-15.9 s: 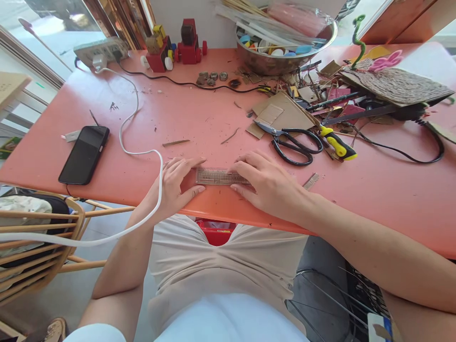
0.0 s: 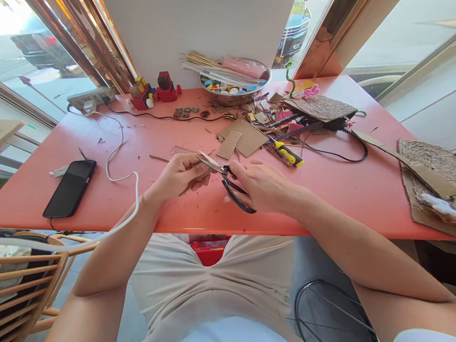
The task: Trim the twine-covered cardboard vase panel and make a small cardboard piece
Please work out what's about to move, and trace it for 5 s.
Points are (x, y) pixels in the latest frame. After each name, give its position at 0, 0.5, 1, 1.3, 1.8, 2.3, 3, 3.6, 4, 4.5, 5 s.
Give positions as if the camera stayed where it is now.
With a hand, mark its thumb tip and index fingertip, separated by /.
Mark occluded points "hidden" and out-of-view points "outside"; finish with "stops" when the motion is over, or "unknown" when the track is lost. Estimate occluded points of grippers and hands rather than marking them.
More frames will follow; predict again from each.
black-handled scissors: (229, 178) (228, 177) (268, 133) (257, 139) (267, 146) stops
small brown cardboard strip: (195, 178) (194, 178) (203, 179) (218, 200) (201, 198) stops
clear plastic ruler: (178, 150) (178, 150) (178, 150) (178, 150) (204, 159) (214, 159) (202, 188) (210, 194) (211, 197) (204, 196) (195, 195)
left hand: (223, 164)/(212, 176) (222, 165)/(210, 175) (221, 183)/(217, 183) (220, 200)/(226, 195) (190, 200)/(201, 199) (191, 208)/(201, 198) (191, 217)/(202, 197) (191, 216)/(201, 198) (183, 223)/(189, 203) (183, 224)/(188, 206) (183, 224)/(188, 209)
right hand: (220, 189)/(226, 179) (226, 185)/(229, 178) (258, 142)/(266, 145) (246, 150)/(248, 147) (233, 165)/(227, 166) (245, 163)/(242, 166) (229, 189)/(223, 189) (242, 194)/(234, 198) (237, 201)/(232, 196) (236, 202)/(224, 199) (230, 198)/(217, 200)

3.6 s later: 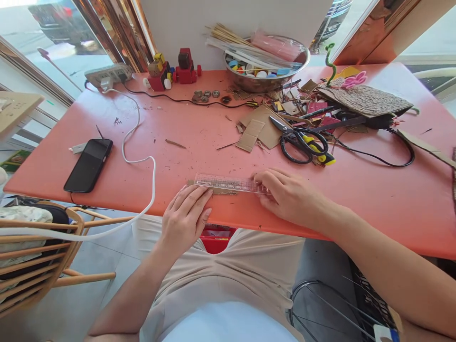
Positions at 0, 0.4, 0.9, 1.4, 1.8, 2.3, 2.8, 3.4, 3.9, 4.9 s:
clear plastic ruler: (234, 185) (238, 188) (230, 186) (220, 184) (219, 185) (224, 186) (231, 186) (233, 186) (233, 187) (238, 191)
left hand: (204, 205)/(216, 188) (196, 211)/(205, 192) (195, 212)/(203, 195) (195, 212)/(203, 197) (195, 212)/(202, 200) (195, 212)/(202, 204) (195, 211)/(200, 203) (195, 211)/(200, 204) (195, 210)/(200, 204) (190, 211)/(194, 203)
right hand: (260, 188)/(250, 191) (254, 195)/(248, 189) (253, 196)/(240, 191) (247, 191)/(233, 192) (247, 191)/(232, 191) (246, 191)/(230, 192) (252, 191)/(245, 190) (252, 191)/(246, 195) (252, 191)/(246, 196) (256, 185)/(255, 183)

